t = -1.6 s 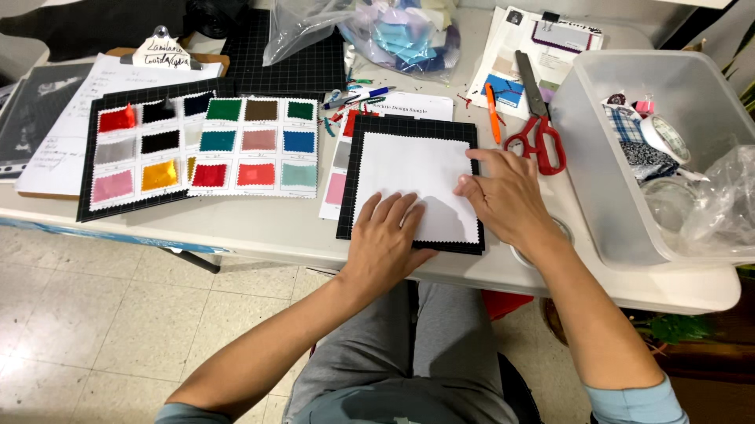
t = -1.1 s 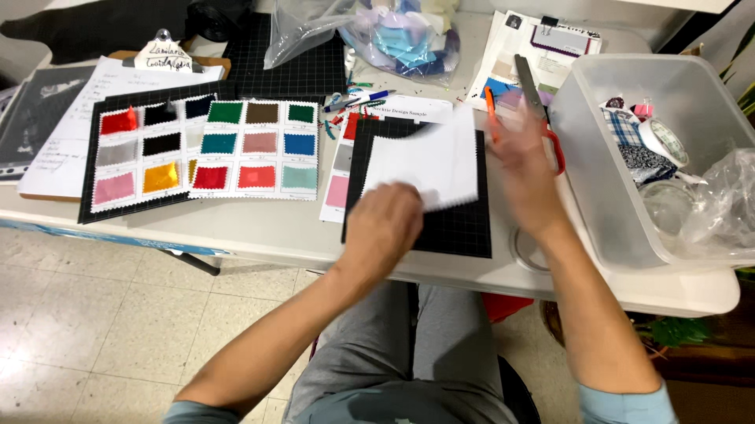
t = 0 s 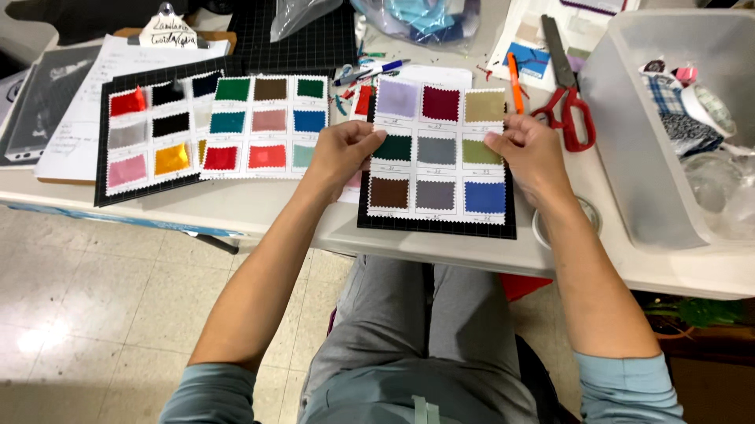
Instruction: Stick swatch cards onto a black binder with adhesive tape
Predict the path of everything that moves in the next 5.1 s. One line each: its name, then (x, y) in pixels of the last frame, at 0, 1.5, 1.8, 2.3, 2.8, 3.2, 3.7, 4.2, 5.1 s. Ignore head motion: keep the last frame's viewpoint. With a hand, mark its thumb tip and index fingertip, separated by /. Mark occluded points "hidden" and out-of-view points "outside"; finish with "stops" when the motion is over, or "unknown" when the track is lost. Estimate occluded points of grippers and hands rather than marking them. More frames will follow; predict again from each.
left hand: (384, 134)/(380, 136) (388, 150)/(376, 140) (388, 150)/(375, 139) (390, 149)/(375, 140) (391, 151)/(375, 140) stops
right hand: (483, 134)/(499, 117) (485, 149)/(502, 124) (486, 150)/(503, 124) (486, 152)/(504, 123) (486, 153)/(502, 119) (486, 153)/(502, 119) (486, 154)/(497, 118) stops

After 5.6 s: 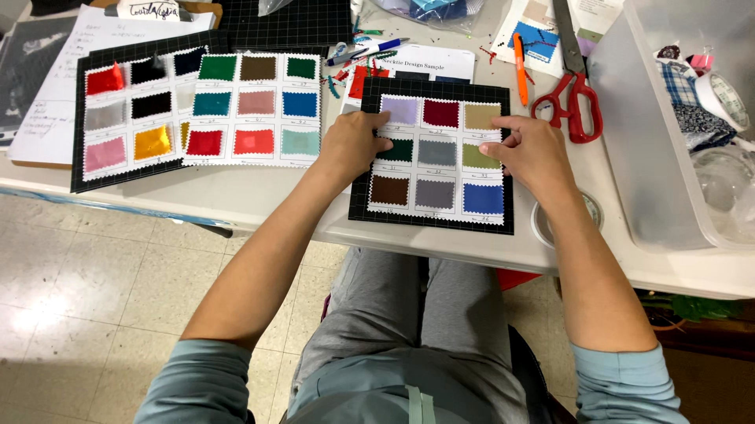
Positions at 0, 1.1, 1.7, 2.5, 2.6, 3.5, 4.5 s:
swatch card with lavender, maroon and tan fabrics: (438, 153) (437, 153) (437, 154) (439, 155) (440, 156) (442, 80) outside
black grid binder sheet: (434, 153) (434, 153) (434, 153) (434, 153) (434, 153) (447, 67) (8, 51)
left hand: (383, 143)/(385, 117) (418, 114)/(411, 86) (418, 126)/(423, 99) (456, 202)/(455, 159) (456, 202)/(455, 160) (352, 95)/(361, 78) (47, 134)/(53, 128)
right hand: (486, 153)/(492, 122) (468, 113)/(479, 91) (446, 128)/(458, 100) (524, 128)/(546, 111) (525, 123)/(547, 111) (538, 68)/(532, 53) (325, 86)/(342, 77)

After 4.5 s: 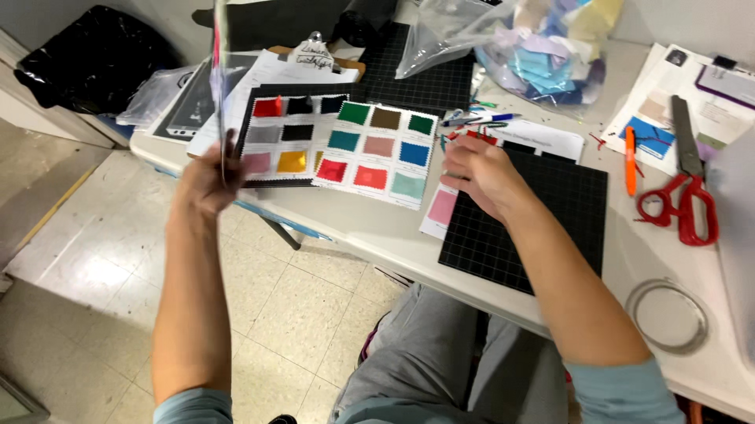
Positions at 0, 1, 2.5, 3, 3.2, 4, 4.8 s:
swatch card with lavender, maroon and tan fabrics: (222, 82) (334, 108) (412, 128) (368, 146) (376, 144) hidden (370, 166)
black grid binder sheet: (224, 82) (338, 108) (412, 127) (371, 147) (379, 146) (376, 141) (375, 147)
swatch card with green, teal and coral fabrics: (379, 148) (487, 163) (499, 181) stops
black-backed swatch card with red, pink and gold fabrics: (297, 133) (297, 133) (281, 89) (308, 137) stops
left hand: (232, 144)/(237, 141) (283, 146)/(290, 140) (274, 134)/(282, 114) (331, 173)/(341, 157) (340, 182)/(351, 168) (341, 185)/(353, 170) (335, 184)/(345, 168)
right hand: (451, 147)/(461, 141) (537, 154)/(552, 128) (468, 138)/(482, 120) (392, 147)/(396, 138) (387, 147)/(393, 138) (379, 148)/(391, 133) (379, 149)/(387, 133)

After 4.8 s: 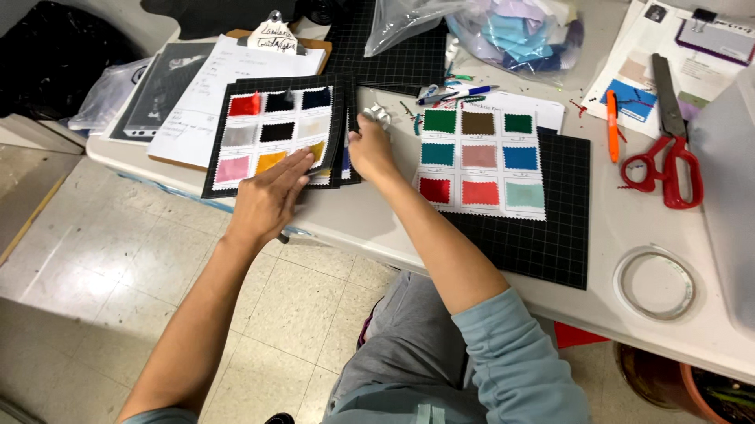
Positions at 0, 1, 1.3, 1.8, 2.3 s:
black-backed swatch card with red, pink and gold fabrics: (276, 133) (273, 134) (272, 132) (254, 109) (250, 112)
left hand: (305, 176)/(315, 158) (316, 181)/(317, 163) (326, 185)/(312, 154) (242, 139)/(245, 149) (247, 141)/(259, 152)
right hand: (352, 135)/(359, 117) (338, 131)/(339, 135) (340, 137)/(336, 132) (347, 142)/(344, 134) (345, 137)/(346, 137)

